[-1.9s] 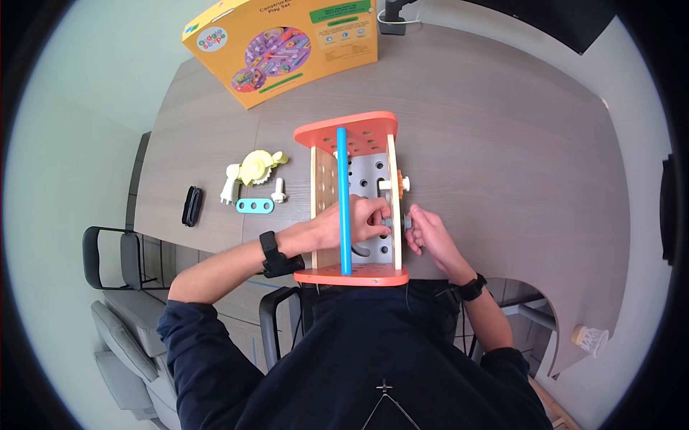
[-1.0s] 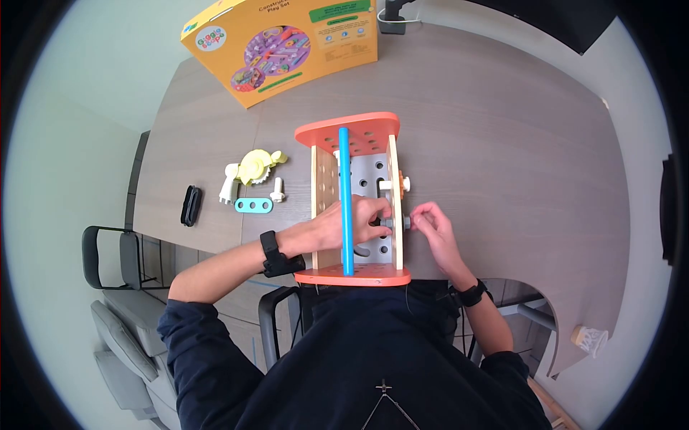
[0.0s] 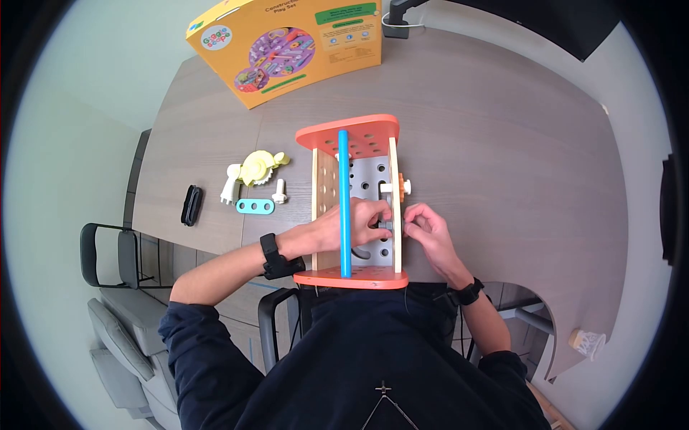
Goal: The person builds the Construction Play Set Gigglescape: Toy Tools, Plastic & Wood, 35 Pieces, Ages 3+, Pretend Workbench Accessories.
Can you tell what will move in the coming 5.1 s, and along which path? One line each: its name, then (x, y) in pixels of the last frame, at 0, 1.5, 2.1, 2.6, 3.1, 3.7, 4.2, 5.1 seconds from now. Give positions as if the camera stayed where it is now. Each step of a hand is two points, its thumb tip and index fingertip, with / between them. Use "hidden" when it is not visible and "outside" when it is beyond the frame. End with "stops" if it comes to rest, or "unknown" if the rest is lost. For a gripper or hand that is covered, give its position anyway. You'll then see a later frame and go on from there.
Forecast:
wooden toy toolbox workbench: (353, 200) (353, 200) (353, 200) (356, 199) (355, 196) (372, 182) (355, 186) (355, 188)
gray toy bolt: (404, 226) (404, 226) (404, 226) (405, 226) (390, 225) (394, 224) (374, 239) (374, 239)
white toy bolt: (280, 191) (280, 191) (280, 191) (280, 191) (280, 191) (280, 191) (282, 193) (412, 194)
left hand: (389, 236)/(381, 220) (387, 235)/(382, 218) (387, 235)/(383, 219) (388, 235)/(383, 218) (368, 229)/(366, 212) (277, 213)/(275, 193) (277, 205)/(278, 190) (414, 204)/(402, 190)
right hand: (405, 223)/(406, 220) (404, 221)/(403, 227) (405, 224)/(405, 225) (405, 223)/(402, 232) (392, 235)/(399, 202) (414, 221)/(387, 197) (392, 227)/(362, 214) (447, 206)/(432, 191)

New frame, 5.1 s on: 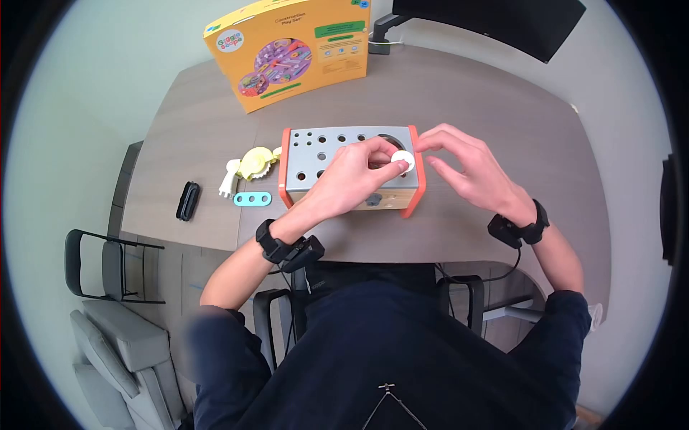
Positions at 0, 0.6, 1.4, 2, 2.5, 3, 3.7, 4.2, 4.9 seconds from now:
left hand: (407, 163)/(394, 160) (411, 169)/(397, 163) (405, 176)/(405, 145) (404, 177)/(399, 158) (400, 180)/(395, 165) (399, 179)/(396, 163) (404, 180)/(397, 164) (401, 178)/(401, 151) (393, 177)/(399, 124)
right hand: (434, 160)/(420, 148) (417, 164)/(407, 159) (411, 170)/(409, 165) (409, 172)/(406, 165) (411, 174)/(409, 166) (407, 165)/(414, 155) (413, 171)/(410, 161) (403, 159)/(410, 156) (403, 168)/(402, 163)

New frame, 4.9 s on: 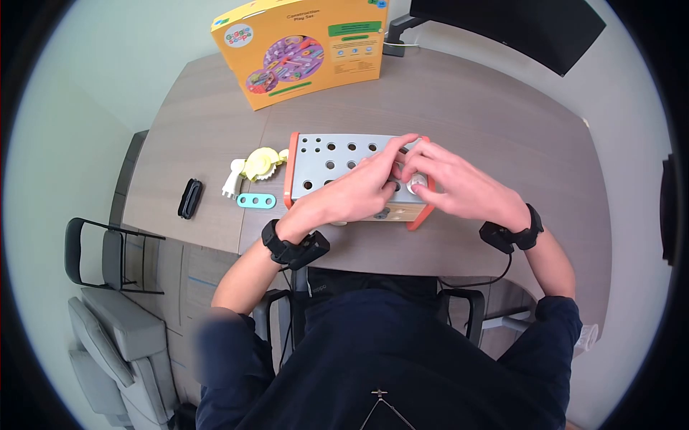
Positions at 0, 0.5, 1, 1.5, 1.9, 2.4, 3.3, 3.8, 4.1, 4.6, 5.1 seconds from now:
yellow toy circular saw: (261, 164) (261, 164) (261, 164) (261, 164) (261, 164) (261, 164) (261, 164) (261, 164) (261, 164) (249, 113) (304, 121)
left hand: (403, 193)/(413, 137) (412, 195)/(420, 134) (417, 199)/(422, 134) (412, 206)/(421, 135) (413, 198)/(426, 133) (410, 199)/(425, 135) (412, 204)/(426, 148) (364, 195)/(374, 153) (238, 171)/(239, 147) (257, 143)/(250, 121) (307, 131)/(302, 97)
right hand: (414, 185)/(414, 180) (424, 183)/(433, 176) (408, 180)/(413, 171) (416, 198)/(410, 188) (423, 186)/(433, 182) (410, 183)/(414, 173) (410, 188)/(416, 174) (412, 187)/(422, 175) (415, 183)/(426, 170) (394, 138)/(416, 145) (291, 72)/(302, 93)

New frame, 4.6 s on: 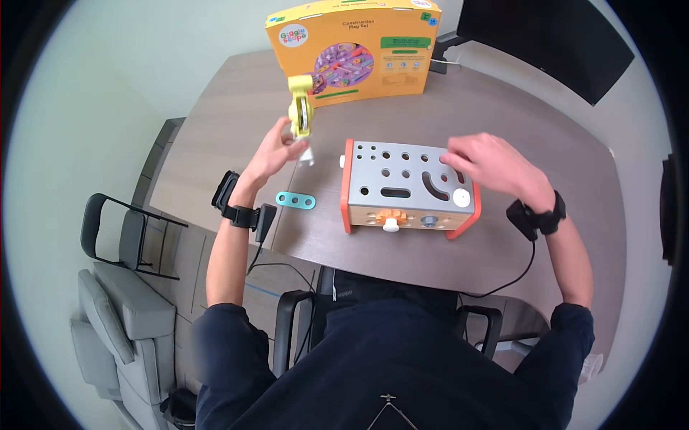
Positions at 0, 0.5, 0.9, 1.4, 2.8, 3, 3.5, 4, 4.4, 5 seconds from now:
yellow toy circular saw: (300, 113) (361, 129) (360, 143) (364, 162) (362, 154) (362, 156) (363, 156) (363, 156) (361, 179) (363, 158)
teal three-hole strip: (295, 200) (295, 200) (295, 200) (295, 200) (334, 187) (354, 190) (362, 191) stops
left hand: (305, 144)/(299, 122) (364, 139)/(362, 105) (367, 150)/(361, 114) (369, 153)/(360, 124) (330, 196)/(320, 159) (348, 200)/(340, 155) (354, 203)/(347, 154) (354, 204)/(343, 148) (347, 219)/(330, 152) (349, 216)/(332, 158)
right hand: (444, 155)/(462, 164) (351, 80)/(357, 101) (325, 85)/(328, 125) (339, 105)/(338, 125) (327, 94)/(338, 125) (341, 102)/(343, 131) (361, 110)/(349, 116) (362, 112)/(351, 116) (352, 146)/(349, 119) (367, 114)/(350, 116)

